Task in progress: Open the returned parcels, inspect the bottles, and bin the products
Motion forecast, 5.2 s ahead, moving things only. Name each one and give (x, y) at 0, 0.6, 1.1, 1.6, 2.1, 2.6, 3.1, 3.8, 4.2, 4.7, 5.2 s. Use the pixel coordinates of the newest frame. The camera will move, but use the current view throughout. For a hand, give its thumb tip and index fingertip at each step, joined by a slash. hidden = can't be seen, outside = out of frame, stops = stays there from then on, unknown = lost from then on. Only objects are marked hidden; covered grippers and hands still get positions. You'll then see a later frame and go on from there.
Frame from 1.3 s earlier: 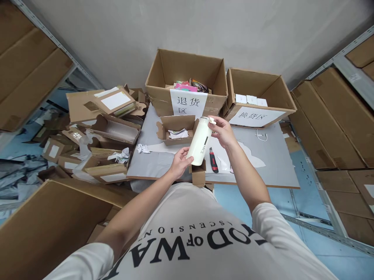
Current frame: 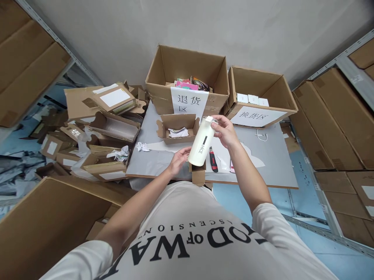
cream water bottle: (202, 142) (203, 145) (201, 150) (199, 153) (195, 155) hidden hidden (194, 155) hidden hidden hidden
green and white product box: (198, 170) (198, 170) (197, 169) (197, 162) (196, 162) (196, 162) (196, 163) (193, 161) (192, 162) (192, 157) (194, 157)
left hand: (188, 157)/(192, 149) (194, 174)/(193, 153) (194, 170)/(193, 155) (193, 163)/(193, 149) (192, 163)/(192, 149) (192, 164)/(192, 149) (192, 165)/(192, 150) (188, 161)/(190, 150) (190, 166)/(192, 154) (192, 161)/(193, 153) (193, 160)/(193, 150)
right hand: (211, 124)/(212, 120) (213, 132)/(214, 126) (208, 142)/(211, 133) (204, 153)/(205, 144) (201, 156)/(192, 148) (197, 155)/(193, 149) (198, 158)/(191, 153) (204, 156)/(208, 146) (201, 164)/(194, 156) (198, 161)/(194, 154) (199, 152)/(196, 150)

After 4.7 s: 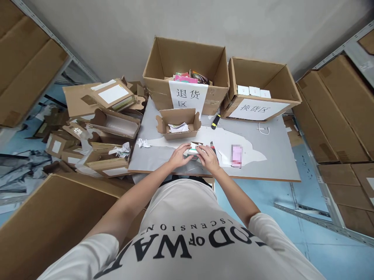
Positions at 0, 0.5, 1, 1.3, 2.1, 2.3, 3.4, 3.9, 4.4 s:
green and white product box: (192, 152) (194, 152) (193, 150) (193, 150) (276, 92) (317, 67) (276, 91) stops
opened cardboard mailer with crumpled paper: (178, 123) (178, 123) (178, 123) (178, 123) (178, 123) (178, 123) (178, 123) (178, 123) (94, 55)
left hand: (192, 156)/(193, 148) (194, 155)/(193, 144) (191, 154)/(192, 146) (191, 155)/(192, 146) (182, 143)/(179, 135) (182, 143)/(180, 135) (181, 144)/(180, 137) (163, 144)/(161, 136) unknown
right hand: (198, 155)/(194, 149) (199, 146)/(196, 145) (194, 154)/(194, 149) (194, 158)/(194, 150) (284, 93)/(297, 86) (320, 72)/(344, 61) (274, 92)/(280, 92) (201, 135)/(199, 125) (142, 107)/(143, 81)

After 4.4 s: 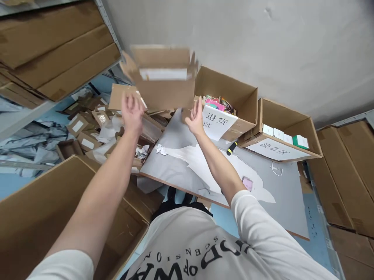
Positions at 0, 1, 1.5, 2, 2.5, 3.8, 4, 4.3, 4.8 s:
right hand: (181, 124)/(190, 104) (140, 176)/(138, 161) (94, 225)/(91, 205) outside/(56, 249) (48, 276)/(59, 246) (60, 251)/(67, 231) (59, 250)/(65, 231) (70, 238)/(76, 223) (104, 224)/(108, 215)

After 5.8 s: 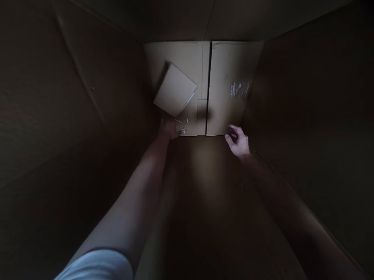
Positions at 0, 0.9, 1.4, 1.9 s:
sealed cardboard parcel with white label: (175, 90) (175, 90) (180, 92) (180, 106)
right hand: (226, 136)/(229, 126) (187, 106)/(189, 98) (195, 100)/(201, 90) (196, 115)/(197, 103)

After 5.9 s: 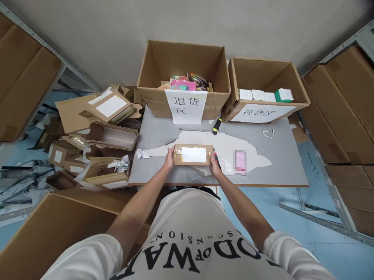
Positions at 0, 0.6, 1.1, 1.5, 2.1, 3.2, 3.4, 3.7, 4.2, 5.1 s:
left hand: (169, 146)/(179, 144) (175, 155)/(173, 149) (176, 165)/(175, 157) (180, 172)/(171, 155) (180, 171)/(170, 153) (180, 171)/(170, 155) (179, 166)/(175, 158) (175, 161)/(174, 155) (178, 160)/(174, 151) (176, 158)/(174, 152)
right hand: (213, 155)/(210, 149) (212, 160)/(215, 153) (207, 168)/(212, 158) (213, 154)/(209, 149) (211, 154)/(205, 151) (207, 166)/(210, 157) (204, 166)/(207, 156) (209, 160)/(207, 158) (205, 160)/(204, 157) (209, 160)/(208, 158)

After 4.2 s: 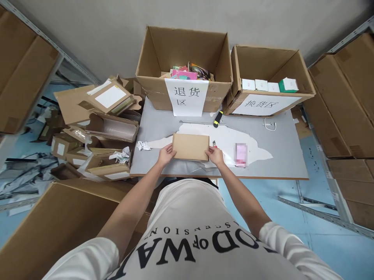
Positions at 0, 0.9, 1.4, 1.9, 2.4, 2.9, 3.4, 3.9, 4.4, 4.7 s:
left hand: (179, 151)/(174, 143) (176, 149)/(175, 144) (179, 158)/(178, 154) (175, 152)/(174, 147) (178, 148)/(175, 144) (177, 147)/(175, 145) (177, 159)/(176, 152) (175, 154)/(175, 150) stops
right hand: (206, 152)/(205, 149) (209, 152)/(209, 150) (206, 162)/(207, 153) (210, 152)/(209, 151) (209, 146)/(208, 148) unknown

